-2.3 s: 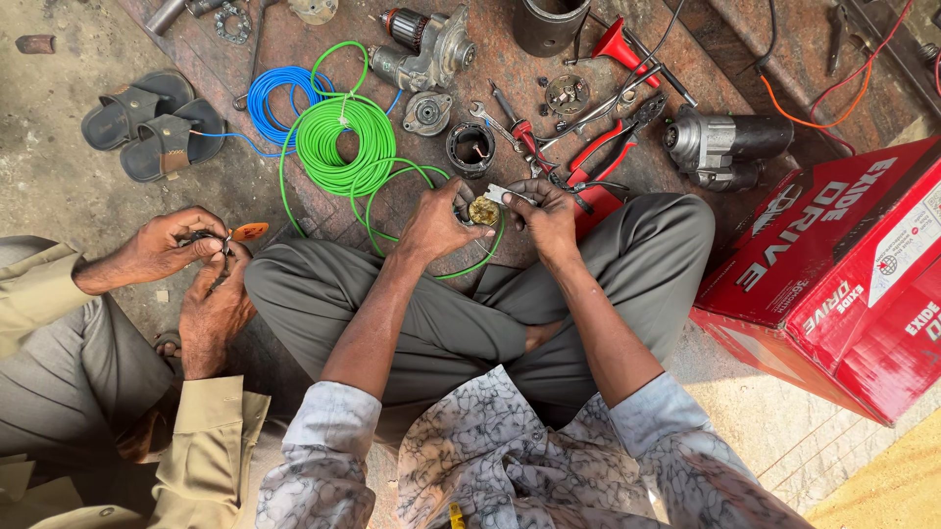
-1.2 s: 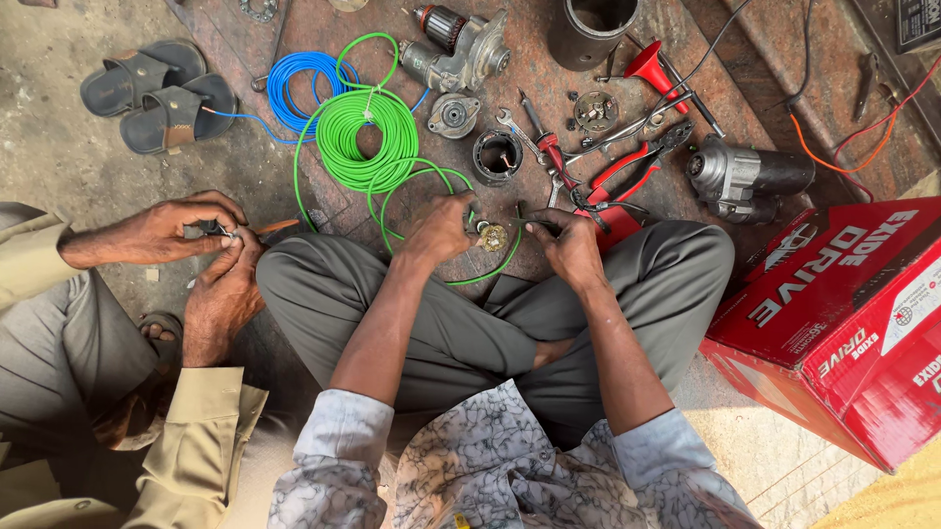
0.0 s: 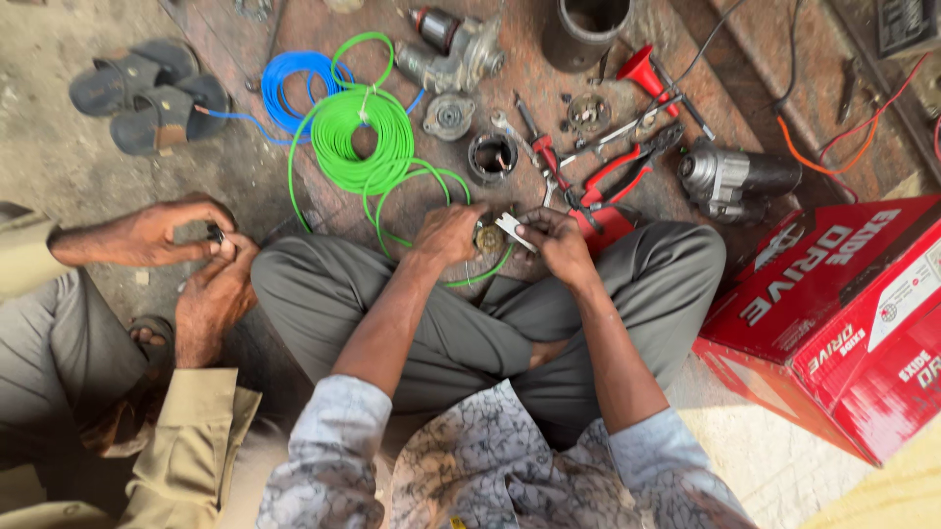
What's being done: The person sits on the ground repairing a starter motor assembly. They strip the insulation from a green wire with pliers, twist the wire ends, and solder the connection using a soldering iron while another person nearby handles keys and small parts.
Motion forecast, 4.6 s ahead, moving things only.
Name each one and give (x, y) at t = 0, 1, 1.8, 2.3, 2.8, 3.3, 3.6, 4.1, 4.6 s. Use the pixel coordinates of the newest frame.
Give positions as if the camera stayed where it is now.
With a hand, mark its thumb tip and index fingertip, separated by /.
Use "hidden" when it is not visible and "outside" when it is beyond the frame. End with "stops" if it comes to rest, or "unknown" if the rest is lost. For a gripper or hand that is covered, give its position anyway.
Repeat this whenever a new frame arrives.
flat silver metal blade: (516, 231) (521, 192) (507, 193) (512, 197) (512, 194) (520, 206) (524, 222) (524, 210) (512, 199)
left hand: (478, 250)/(484, 206) (484, 189)/(488, 165) (483, 193)/(489, 165) (481, 191)/(487, 159) (481, 190)/(485, 155) (479, 188)/(479, 147) (476, 184)/(478, 156) (512, 218)/(504, 208) (510, 219)/(507, 212)
right hand: (519, 228)/(517, 224) (520, 204)/(527, 186) (501, 200)/(509, 186) (509, 205)/(516, 194) (510, 206)/(516, 195) (523, 215)/(527, 209) (536, 225)/(531, 225) (532, 219)/(529, 216) (529, 231)/(510, 195)

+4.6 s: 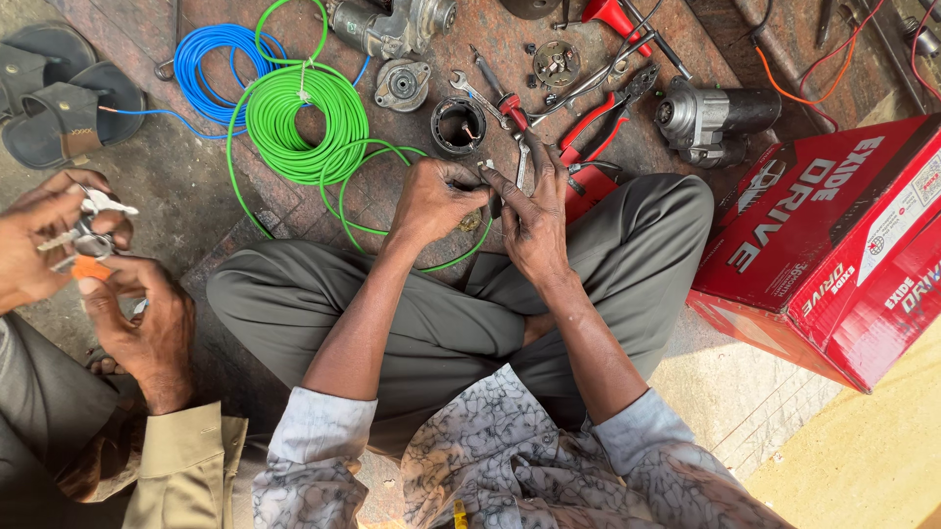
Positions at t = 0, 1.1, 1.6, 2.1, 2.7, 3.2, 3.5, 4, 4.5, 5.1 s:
flat silver metal blade: (487, 169) (428, 132) (430, 134) (436, 143) (416, 124) (394, 112) (369, 102) (369, 109) (413, 179) (407, 177)
black cylindrical solenoid housing: (459, 126) (459, 126) (459, 126) (459, 126) (459, 126) (453, 116) (442, 112) stops
left hand: (487, 192)/(483, 183) (424, 134)/(423, 130) (426, 135)/(425, 137) (413, 124)/(405, 132) (417, 125)/(415, 125) (399, 118)/(394, 121) (366, 107)/(363, 116) (371, 115)/(366, 122) (411, 183)/(402, 175) (406, 182)/(392, 172)
right hand: (509, 202)/(485, 167) (469, 239)/(466, 212) (467, 238)/(459, 214) (484, 210)/(486, 161) (456, 200)/(477, 147) (433, 144)/(446, 140) (441, 152)/(450, 137) (469, 223)/(483, 179) (561, 137)/(551, 126) (517, 152)/(523, 113)

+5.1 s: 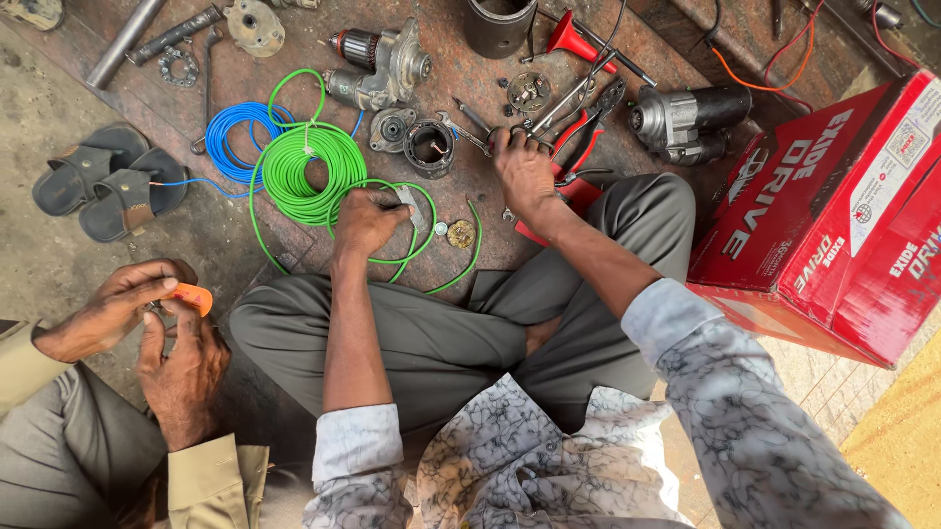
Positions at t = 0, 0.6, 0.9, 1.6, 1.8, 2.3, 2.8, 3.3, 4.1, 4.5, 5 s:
red-handled soldering iron: (496, 137) outside outside outside outside outside outside (556, 39) (528, 138) (520, 167) (510, 167)
small blue spool of solder wire: hidden (455, 179) (550, 131) (551, 97) (564, 95) (603, 90) (648, 85) (565, 156) (445, 229) (450, 230) (481, 213)
left hand: (410, 212)/(397, 205) (511, 159)/(500, 143) (617, 104)/(599, 44) (599, 87)/(594, 67) (552, 108)/(545, 91) outside outside (587, 60)/(585, 54) (442, 210)/(445, 198) (437, 205)/(439, 209) (462, 193)/(463, 196)
right hand: (512, 173)/(511, 137) (739, 6)/outside outside outside outside outside outside (613, 102)/(600, 71) outside (538, 170)/(545, 162) (532, 174)/(549, 172)

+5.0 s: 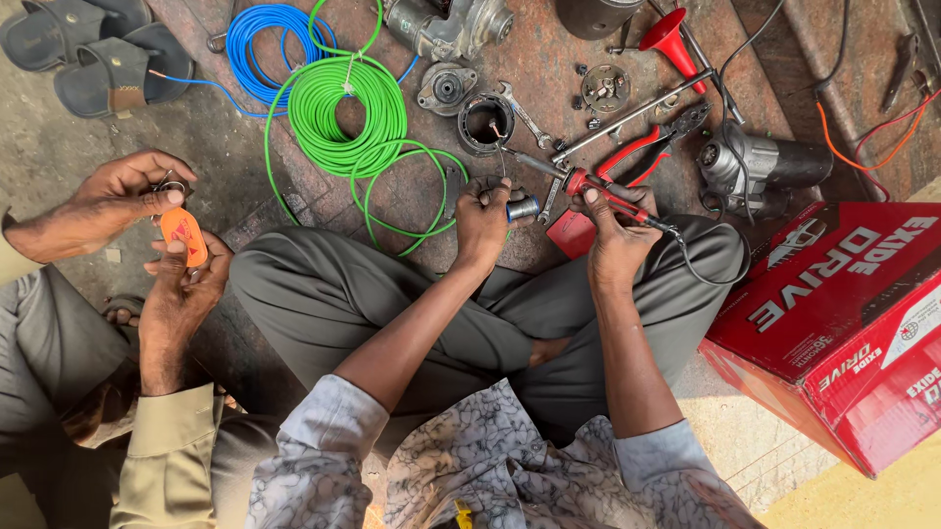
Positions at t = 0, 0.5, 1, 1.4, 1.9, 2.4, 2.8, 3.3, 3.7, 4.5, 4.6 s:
left hand: (507, 182)/(506, 185) (510, 179)/(509, 183) (508, 178)/(506, 185) (502, 180)/(503, 184) (476, 146)/(472, 128) (481, 166)/(477, 140) (468, 154)/(458, 143) (476, 155)/(470, 139) stops
right hand: (593, 190)/(610, 193) (587, 191)/(604, 190) (577, 200)/(598, 207) (578, 199)/(596, 212) (574, 200)/(591, 206) (579, 195)/(593, 201) (593, 181)/(598, 183) stops

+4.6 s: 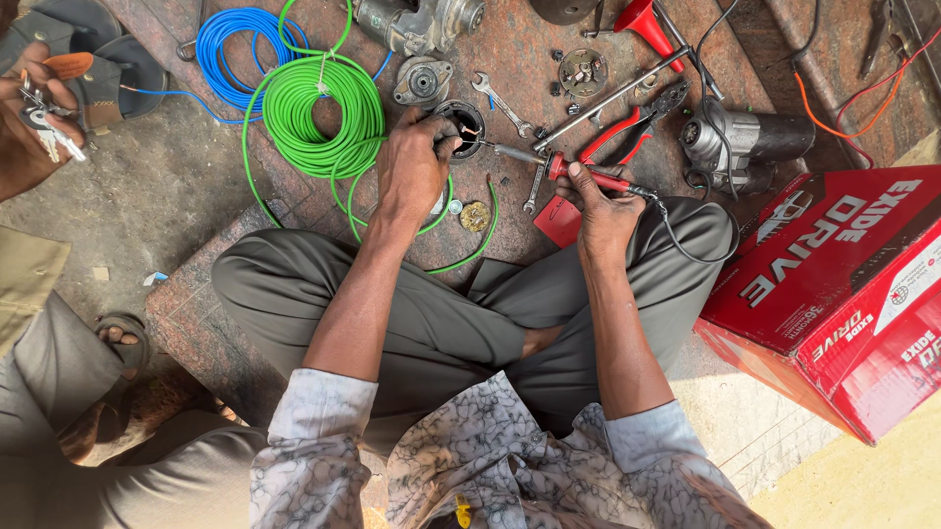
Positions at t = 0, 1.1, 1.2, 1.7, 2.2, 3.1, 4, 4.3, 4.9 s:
left hand: (458, 146)/(451, 131) (462, 148)/(454, 130) (463, 149)/(457, 131) (463, 146)/(456, 133) (460, 144)/(455, 129) (459, 140)/(444, 117) (464, 143)/(449, 112) (466, 141)/(449, 110) (464, 136)/(446, 96)

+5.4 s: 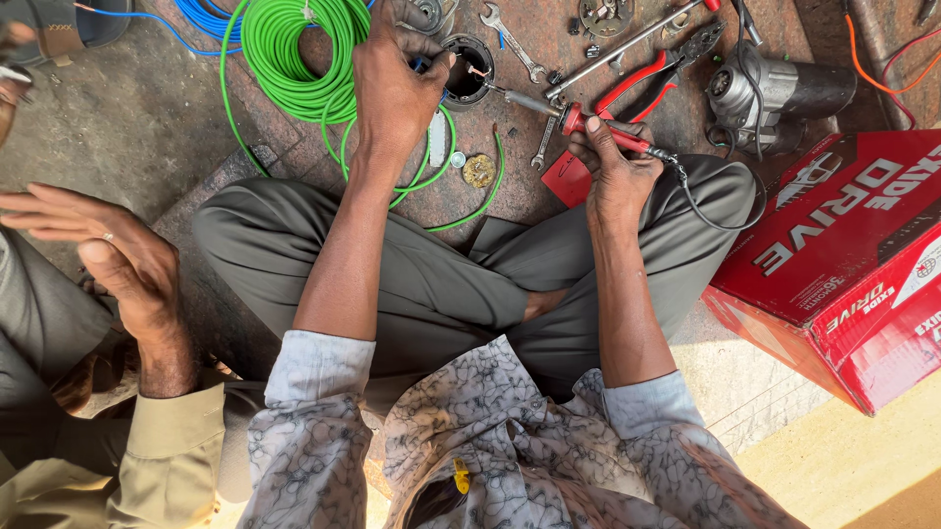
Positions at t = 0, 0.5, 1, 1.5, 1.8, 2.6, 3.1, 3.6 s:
small blue spool of solder wire: (419, 65) (414, 62) (411, 59) (406, 58) (400, 55) (393, 51) (422, 75) (445, 78)
left hand: (450, 55)/(419, 15) (445, 51)/(414, 10) (442, 47)/(413, 8) (440, 46)/(408, 9) (435, 44)/(402, 7) (427, 40)/(398, 22) (450, 72)/(425, 37) (467, 75)/(439, 32)
right hand: (596, 121)/(604, 124) (595, 119)/(603, 121) (590, 117)/(598, 117) (586, 113)/(589, 113) (591, 115)/(603, 117) (583, 114)/(593, 115) (588, 116)/(602, 119) (591, 115)/(603, 115)

